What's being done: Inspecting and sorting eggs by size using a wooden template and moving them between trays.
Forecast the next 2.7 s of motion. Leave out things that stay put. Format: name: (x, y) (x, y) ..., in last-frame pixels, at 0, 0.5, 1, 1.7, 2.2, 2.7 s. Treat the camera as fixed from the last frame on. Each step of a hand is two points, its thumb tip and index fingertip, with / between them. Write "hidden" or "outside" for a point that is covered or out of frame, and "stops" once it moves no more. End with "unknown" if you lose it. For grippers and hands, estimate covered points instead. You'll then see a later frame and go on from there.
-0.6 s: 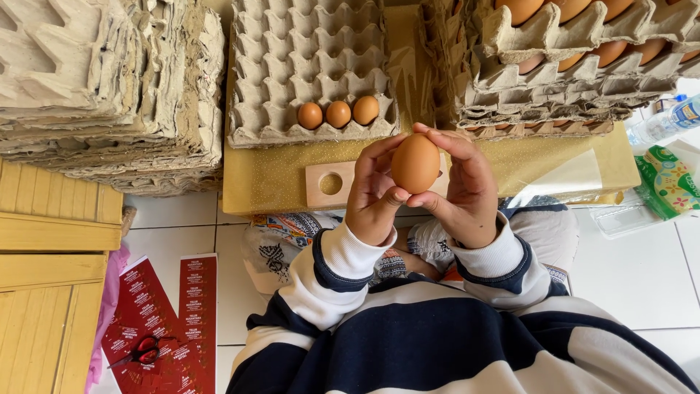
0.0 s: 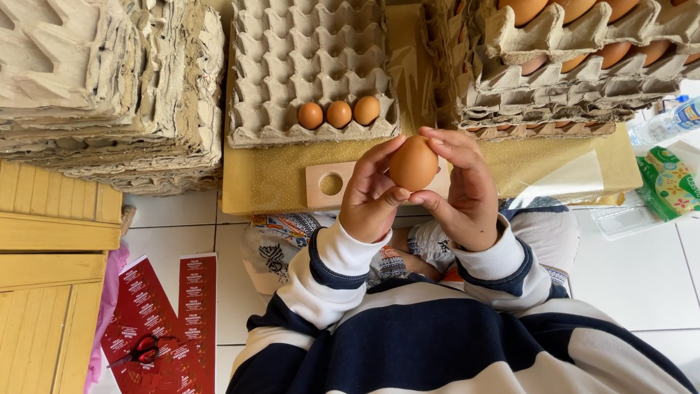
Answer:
left hand: (404, 191)/(396, 140) (418, 197)/(402, 144) (418, 206)/(398, 153) (423, 199)/(401, 163) (416, 200)/(387, 143) (406, 189)/(389, 141)
right hand: (406, 197)/(429, 143) (411, 203)/(433, 150) (407, 216)/(471, 135) (399, 211)/(432, 156) (419, 202)/(429, 150) (440, 178)/(432, 147)

